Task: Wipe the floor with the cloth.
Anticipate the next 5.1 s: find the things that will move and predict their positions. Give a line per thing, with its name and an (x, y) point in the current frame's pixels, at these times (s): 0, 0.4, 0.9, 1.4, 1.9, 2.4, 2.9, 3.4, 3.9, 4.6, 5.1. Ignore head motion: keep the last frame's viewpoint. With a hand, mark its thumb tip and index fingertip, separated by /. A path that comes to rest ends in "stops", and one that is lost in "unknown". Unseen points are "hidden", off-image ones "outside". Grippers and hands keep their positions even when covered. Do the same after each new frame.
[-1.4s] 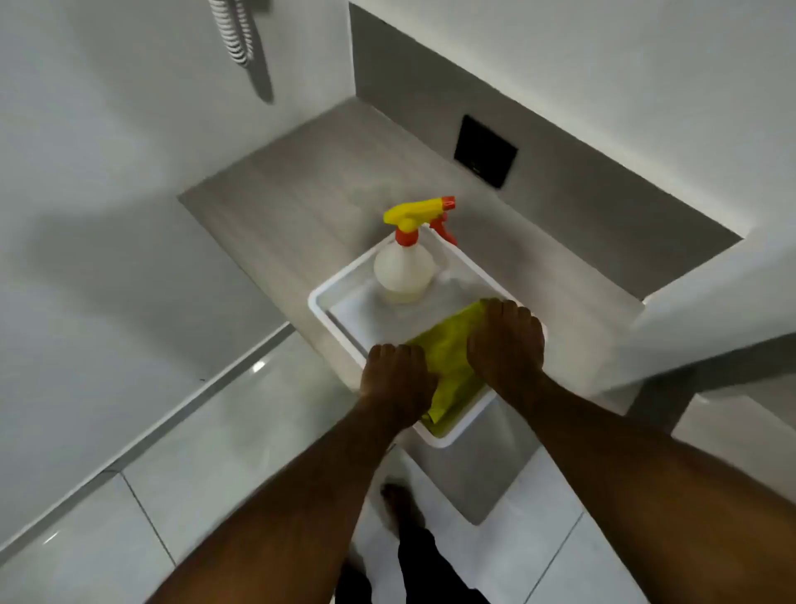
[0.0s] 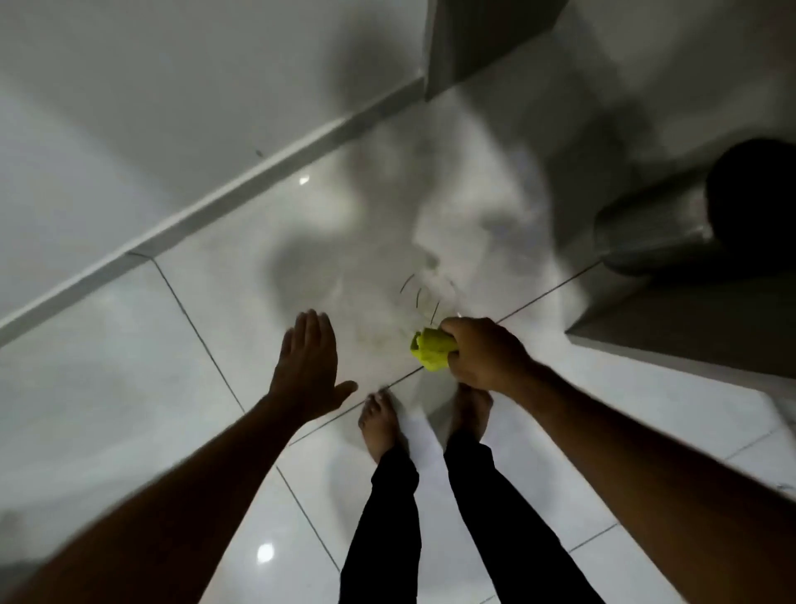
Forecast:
yellow-green cloth: (433, 347) (440, 304) (425, 329) (451, 296) (410, 313) (444, 280) (382, 361) (419, 316) (446, 295) (409, 322) (414, 346)
left hand: (360, 381)/(318, 312) (345, 369)/(326, 309) (341, 366)/(322, 307) (342, 366)/(322, 306) (342, 365)/(321, 306) (340, 369)/(320, 307) (340, 365)/(321, 305) (341, 365)/(322, 304) (343, 366)/(322, 304) (348, 365)/(326, 296) (385, 364)/(350, 322)
right hand: (451, 360)/(447, 349) (444, 289)/(453, 266) (419, 348)/(405, 329) (435, 312)/(430, 286) (398, 332)/(389, 309) (421, 286)/(433, 264) (381, 377)/(362, 373) (418, 335)/(399, 321) (427, 308)/(425, 283) (413, 348)/(392, 336) (414, 379)/(394, 350)

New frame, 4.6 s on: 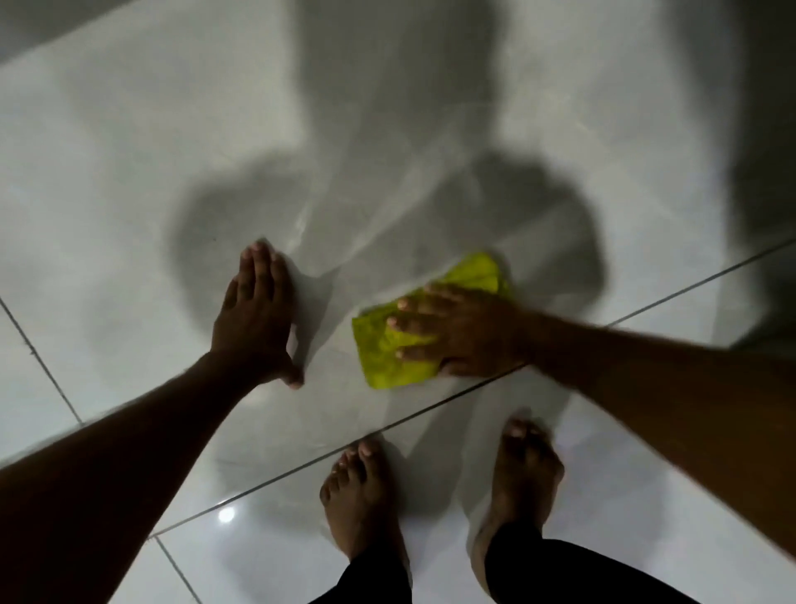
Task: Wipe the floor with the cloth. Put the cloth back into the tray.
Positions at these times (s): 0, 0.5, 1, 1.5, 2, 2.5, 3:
yellow-green cloth: (430, 320) (435, 365) (544, 427) hidden hidden hidden hidden
left hand: (305, 396)/(270, 253) (378, 400)/(315, 311) (566, 417)/(554, 397) unknown
right hand: (434, 369)/(396, 343) (429, 428)/(398, 370) (559, 386)/(585, 382) unknown

